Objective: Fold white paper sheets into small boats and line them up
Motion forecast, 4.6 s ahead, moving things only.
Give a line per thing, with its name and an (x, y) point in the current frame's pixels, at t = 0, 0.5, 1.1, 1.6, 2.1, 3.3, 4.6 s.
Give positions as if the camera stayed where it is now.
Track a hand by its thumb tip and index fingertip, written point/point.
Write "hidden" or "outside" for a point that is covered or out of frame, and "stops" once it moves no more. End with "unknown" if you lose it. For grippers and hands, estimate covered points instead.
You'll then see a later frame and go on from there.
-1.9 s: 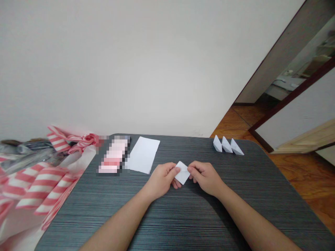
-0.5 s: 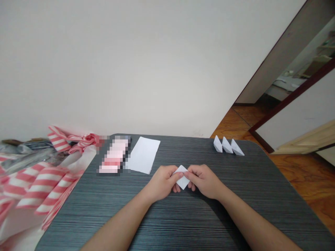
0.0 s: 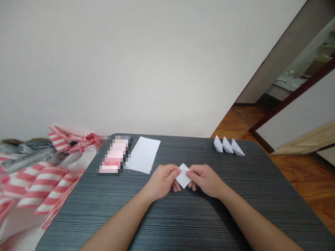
left hand: (182, 169)/(183, 180) (181, 168)/(182, 176) (181, 170)/(182, 166) (184, 173)/(185, 179) (184, 174)/(184, 181) (182, 170)/(181, 180) (182, 169)/(183, 178)
right hand: (186, 173)/(190, 183) (188, 171)/(192, 185) (190, 174)/(184, 175) (188, 173)/(182, 168) (186, 174)/(181, 173) (186, 178)/(182, 180) (188, 173)/(188, 170)

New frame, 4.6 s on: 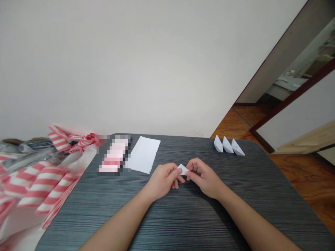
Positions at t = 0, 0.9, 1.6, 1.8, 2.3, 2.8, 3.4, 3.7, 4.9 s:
folded white paper boat: (183, 170) (181, 170) (182, 169) (182, 169) (179, 171) (180, 177) (183, 174) (183, 175) (184, 172)
left hand: (182, 169)/(183, 178) (182, 171)/(183, 179) (181, 169)/(184, 178) (181, 169)/(183, 177) (182, 172)/(183, 181) (182, 170)/(183, 181) (182, 170)/(180, 183) (181, 169)/(181, 177) (185, 175)/(188, 173)
right hand: (188, 173)/(188, 170) (189, 171)/(190, 183) (188, 172)/(190, 182) (188, 172)/(191, 181) (186, 175)/(188, 183) (187, 173)/(190, 181) (186, 175)/(189, 183) (186, 176)/(188, 182) (188, 173)/(186, 171)

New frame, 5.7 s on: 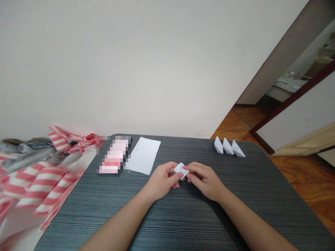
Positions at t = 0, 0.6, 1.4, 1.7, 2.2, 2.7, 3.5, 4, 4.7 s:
folded white paper boat: (181, 171) (182, 174) (183, 179) (183, 174) (183, 176) (183, 181) (183, 179) (181, 164) (181, 167)
left hand: (184, 174)/(184, 174) (185, 177)/(186, 185) (186, 182)/(186, 190) (186, 177)/(186, 188) (183, 172)/(184, 184) (184, 173)/(182, 182) (182, 171)/(181, 179) (170, 159)/(171, 160) (173, 162)/(174, 165)
right hand: (189, 176)/(182, 169) (188, 174)/(190, 181) (188, 175)/(187, 181) (188, 174)/(188, 179) (188, 174)/(191, 182) (186, 177)/(189, 182) (187, 173)/(189, 179) (195, 165)/(194, 166) (191, 172)/(189, 173)

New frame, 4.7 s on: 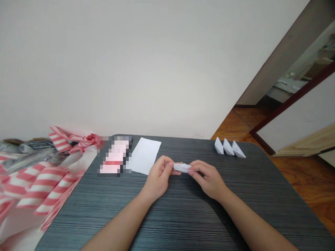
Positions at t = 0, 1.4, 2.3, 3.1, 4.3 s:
left hand: (173, 162)/(174, 165) (180, 169)/(180, 172) (183, 177)/(182, 181) (182, 174)/(182, 185) (183, 172)/(183, 182)
right hand: (191, 173)/(189, 173) (187, 174)/(187, 176) (187, 175)/(188, 184) (189, 171)/(192, 179) (190, 171)/(191, 177)

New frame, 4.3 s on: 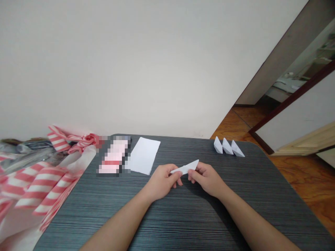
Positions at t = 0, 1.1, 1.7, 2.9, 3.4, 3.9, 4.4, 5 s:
left hand: (182, 172)/(182, 181) (180, 169)/(181, 171) (180, 170)/(184, 176) (182, 173)/(182, 177) stops

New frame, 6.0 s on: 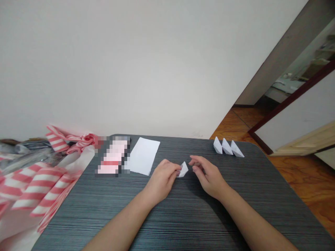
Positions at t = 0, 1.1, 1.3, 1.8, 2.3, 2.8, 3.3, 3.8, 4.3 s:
folded white paper boat: (183, 170) (210, 142) (210, 143) stops
left hand: (177, 172)/(182, 174) (180, 172)/(183, 163) (179, 172)/(183, 168) (179, 173)/(183, 171) (157, 158)/(153, 150) (154, 160)/(152, 157) (152, 157)/(151, 160) (149, 156)/(149, 159) (147, 155)/(148, 156)
right hand: (195, 168)/(189, 158) (214, 152)/(212, 152) (213, 151)/(212, 154) (212, 152)/(213, 152) (196, 168)/(192, 163) (190, 175)/(186, 158) unknown

